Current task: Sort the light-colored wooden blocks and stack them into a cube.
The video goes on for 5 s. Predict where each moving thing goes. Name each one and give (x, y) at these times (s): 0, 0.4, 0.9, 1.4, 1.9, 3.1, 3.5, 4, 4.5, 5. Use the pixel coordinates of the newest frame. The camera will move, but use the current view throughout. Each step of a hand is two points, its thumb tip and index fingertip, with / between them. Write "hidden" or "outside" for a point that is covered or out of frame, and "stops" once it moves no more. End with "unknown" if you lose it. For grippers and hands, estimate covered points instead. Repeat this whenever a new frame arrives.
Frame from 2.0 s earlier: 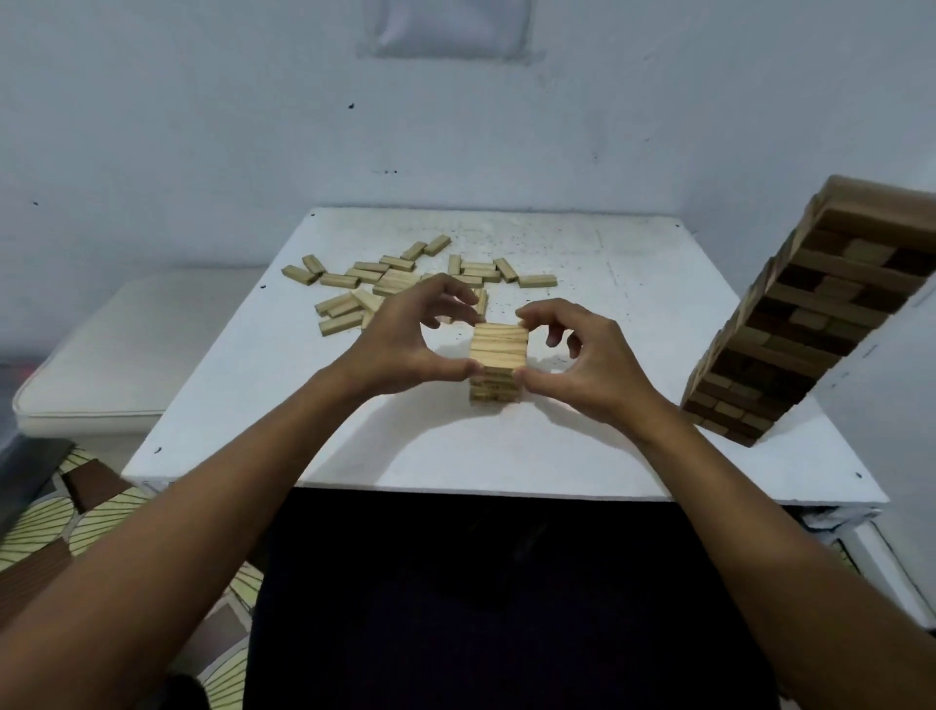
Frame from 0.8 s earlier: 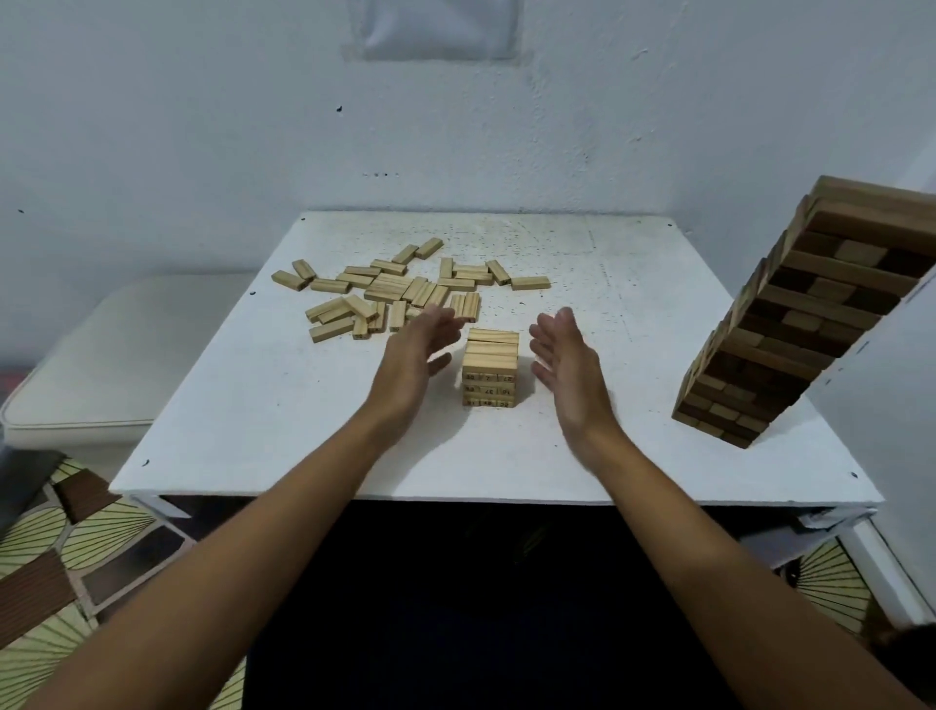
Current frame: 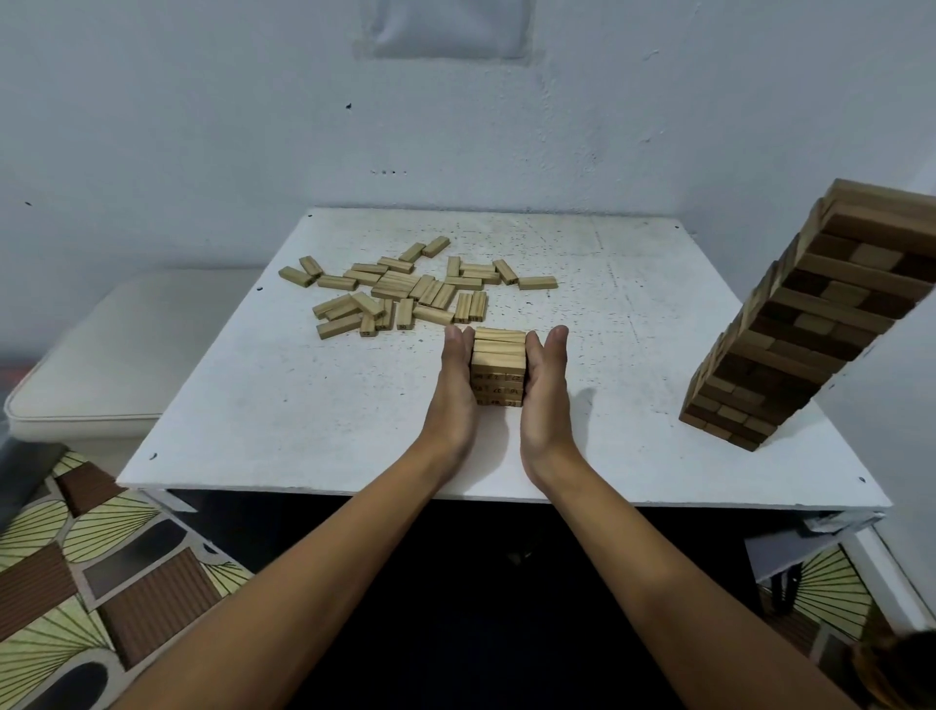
left hand: (457, 316)/(478, 322) (462, 327)/(510, 337) (425, 310)/(461, 299) (430, 314)/(468, 309) (427, 315)/(471, 310) (479, 405)/(473, 303) (478, 404)/(473, 308) (469, 402)/(464, 312) (471, 328)/(476, 299) (467, 334)/(474, 331)
right hand: (553, 319)/(520, 329) (550, 332)/(524, 324) (581, 312)/(561, 299) (577, 313)/(562, 296) (575, 317)/(563, 299) (509, 408)/(548, 296) (507, 406)/(546, 298) (527, 372)/(536, 304) (535, 302)/(531, 279) (543, 309)/(533, 286)

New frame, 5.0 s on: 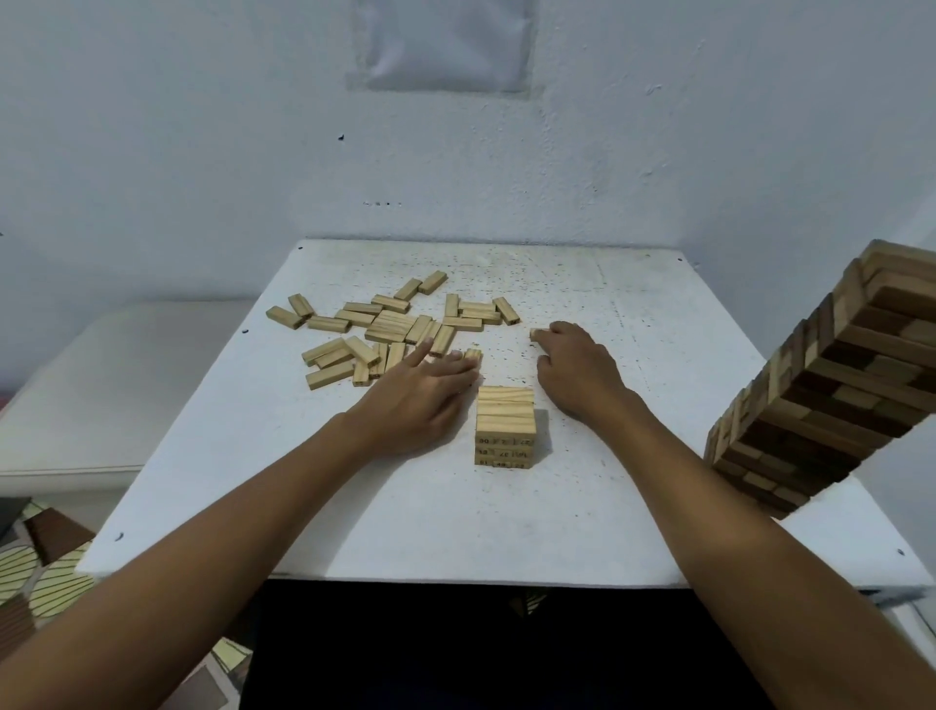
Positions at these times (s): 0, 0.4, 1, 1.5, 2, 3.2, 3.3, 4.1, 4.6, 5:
light wooden block: (537, 335) (559, 401) (534, 520) (510, 529) (510, 527) (510, 525) (511, 525) (519, 463) (525, 401) (526, 402)
pair of light wooden blocks: (464, 359) (450, 418) (465, 513) (484, 529) (477, 527) (478, 525) (479, 525) (485, 462) (497, 400) (498, 400)
left hand: (470, 387)/(476, 378) (444, 455)/(457, 432) (470, 539)/(474, 522) (488, 552)/(487, 534) (480, 555)/(445, 495) (493, 557)/(456, 497) (492, 556)/(454, 500) (497, 497)/(457, 430) (506, 428)/(473, 374) (501, 424)/(472, 378)
right hand: (548, 353)/(537, 327) (582, 416)/(554, 386) (537, 536)/(514, 497) (505, 551)/(491, 505) (508, 560)/(494, 491) (510, 553)/(497, 482) (509, 553)/(496, 482) (518, 495)/(509, 429) (527, 428)/(518, 375) (529, 426)/(521, 376)

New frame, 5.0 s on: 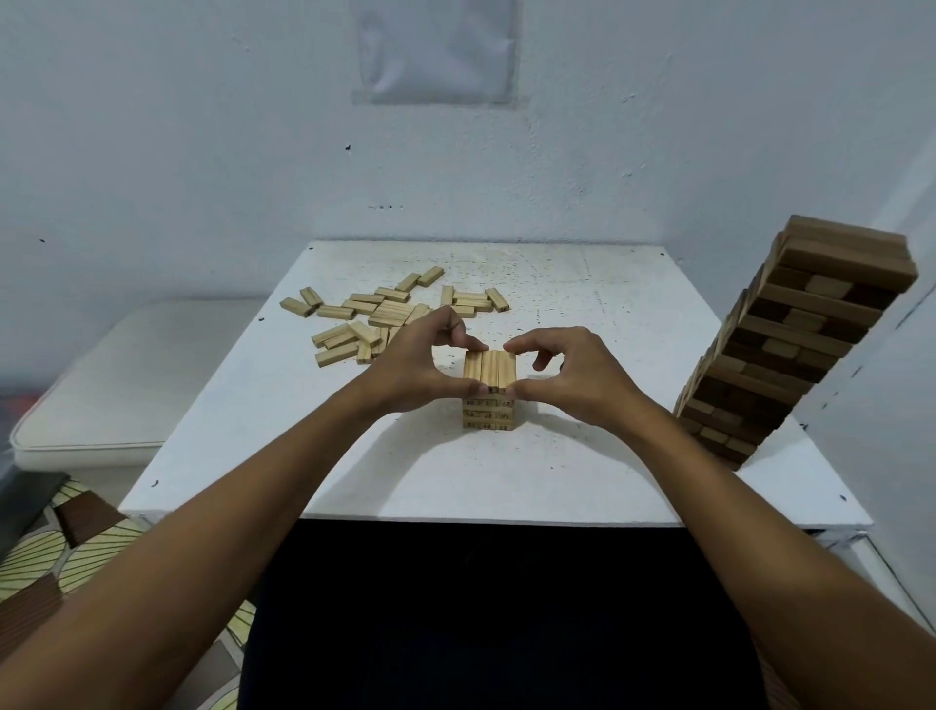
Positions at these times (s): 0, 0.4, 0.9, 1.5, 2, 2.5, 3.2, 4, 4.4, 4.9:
set of three light wooden blocks: hidden hidden hidden hidden hidden hidden hidden (405, 368) (408, 370) (394, 388)
left hand: (484, 389)/(458, 347) (482, 389)/(461, 348) (484, 391)/(478, 343) (472, 439)/(454, 340) (429, 422)/(419, 349) (367, 358)/(346, 324) (345, 310)/(326, 295) (407, 375)/(409, 346) (418, 381)/(409, 386) (398, 407)/(394, 405)
right hand: (508, 389)/(502, 347) (508, 389)/(503, 351) (507, 387)/(502, 347) (509, 427)/(528, 335) (512, 352)/(521, 301) (462, 297)/(476, 264) (402, 302)/(406, 286) (442, 345)/(424, 329) (440, 331)/(430, 326) (438, 363)/(417, 340)

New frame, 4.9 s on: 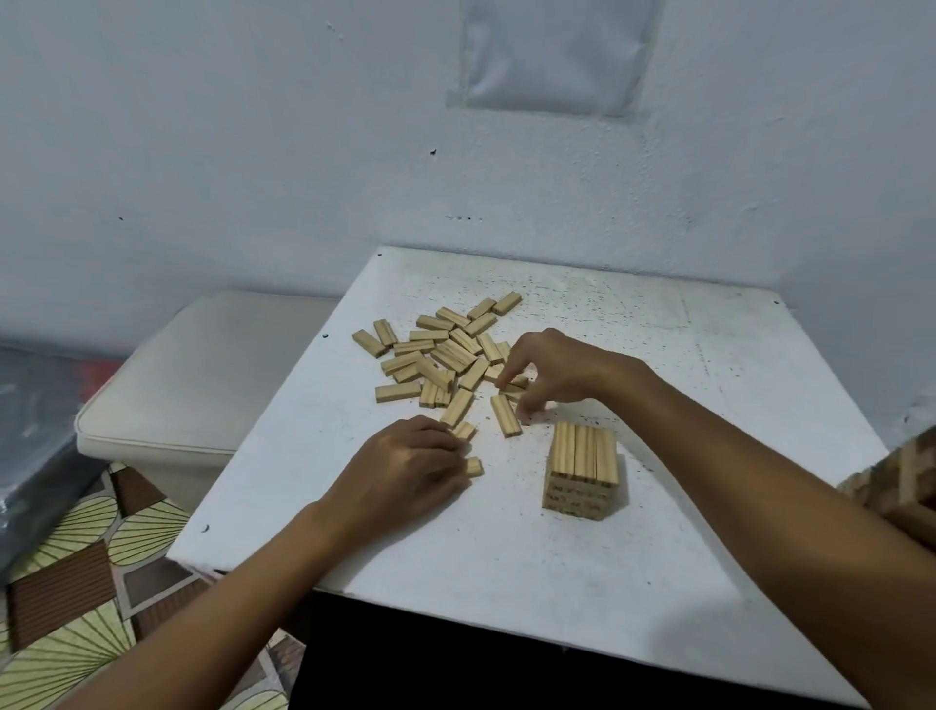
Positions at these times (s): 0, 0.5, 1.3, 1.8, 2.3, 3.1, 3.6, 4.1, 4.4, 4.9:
set of three light wooden blocks: (467, 448) (478, 426) (414, 459) (354, 505) (414, 518) (427, 542) stops
left hand: (470, 474)/(464, 466) (485, 469)/(491, 436) (412, 496)/(433, 470) (348, 548)/(352, 483) (401, 554)/(396, 534) (430, 568)/(430, 486) (467, 573)/(439, 476) (421, 516)/(423, 437) (355, 472)/(379, 427) (377, 486)/(387, 438)
right hand: (515, 419)/(492, 387) (510, 394)/(499, 374) (425, 468)/(408, 449) (365, 514)/(359, 468) (430, 520)/(433, 480) (446, 557)/(431, 493) (461, 534)/(445, 493) (459, 496)/(455, 463) (491, 463)/(475, 423) (447, 476)/(467, 429)

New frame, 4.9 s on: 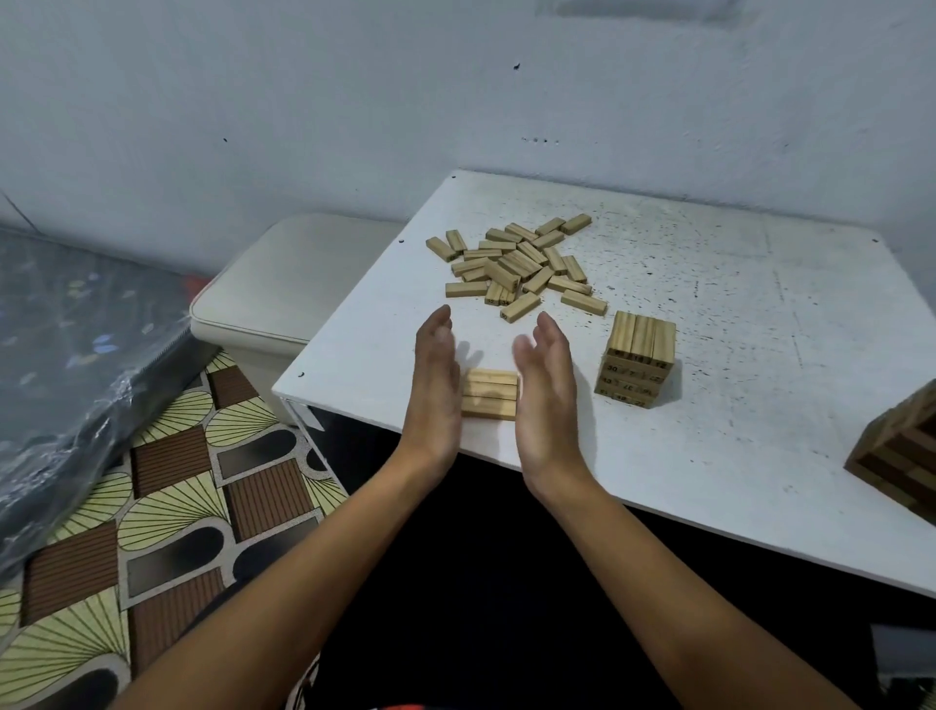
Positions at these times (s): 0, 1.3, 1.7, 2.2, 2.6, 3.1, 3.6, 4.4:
set of three light wooden blocks: (490, 394) (505, 373) (631, 318) (652, 322) (652, 327) (652, 329) (651, 329) (644, 329)
left hand: (452, 330)/(460, 304) (491, 399)/(487, 318) (608, 349)/(606, 270) (636, 339)/(630, 275) (636, 344)/(631, 284) (635, 349)/(634, 295) (633, 360)/(629, 298) (608, 400)/(609, 296)
right hand: (512, 337)/(532, 307) (514, 408)/(527, 314) (642, 359)/(659, 262) (663, 354)/(674, 276) (662, 358)/(675, 279) (663, 361)/(675, 281) (659, 362)/(679, 272) (636, 412)/(695, 295)

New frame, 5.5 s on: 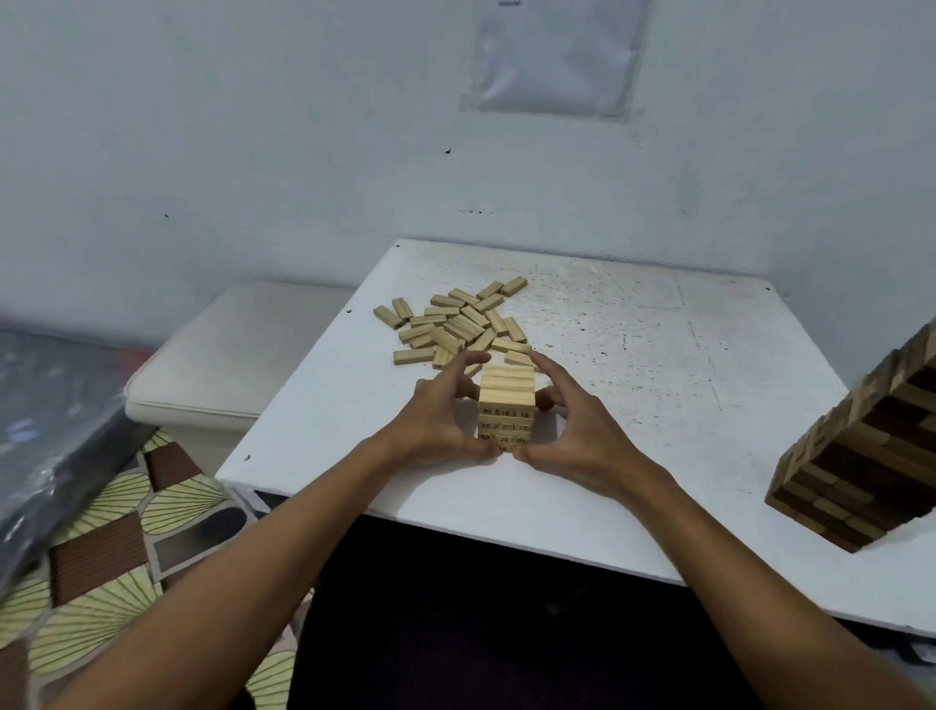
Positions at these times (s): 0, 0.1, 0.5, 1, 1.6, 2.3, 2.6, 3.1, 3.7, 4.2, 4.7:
small stack of light wooden blocks: (506, 408) (480, 407) (369, 407) (320, 409) stops
set of three light wooden blocks: (507, 385) (479, 385) (362, 385) (310, 389) stops
pile of loose light wooden blocks: (462, 325) (462, 325) (462, 325) (462, 325) (462, 325) (462, 325) (462, 325) (473, 324) (509, 349) (561, 389) (558, 383)
left hand: (500, 452)/(494, 358) (477, 451)/(467, 358) (373, 452)/(353, 363) (325, 456)/(298, 370) (310, 501)/(285, 474) (514, 429)/(457, 357) (493, 352)/(419, 315) (486, 307)/(432, 295) (515, 344)/(495, 329) (546, 358)/(539, 358) (566, 473)/(554, 469)
right hand: (514, 449)/(528, 349) (489, 447)/(501, 349) (388, 447)/(386, 351) (339, 445)/(337, 349) (371, 462)/(382, 364) (548, 431)/(554, 384) (539, 367)/(560, 336) (509, 287)/(514, 273) (514, 321)/(512, 312) (593, 356)/(587, 344) (604, 463)/(588, 447)

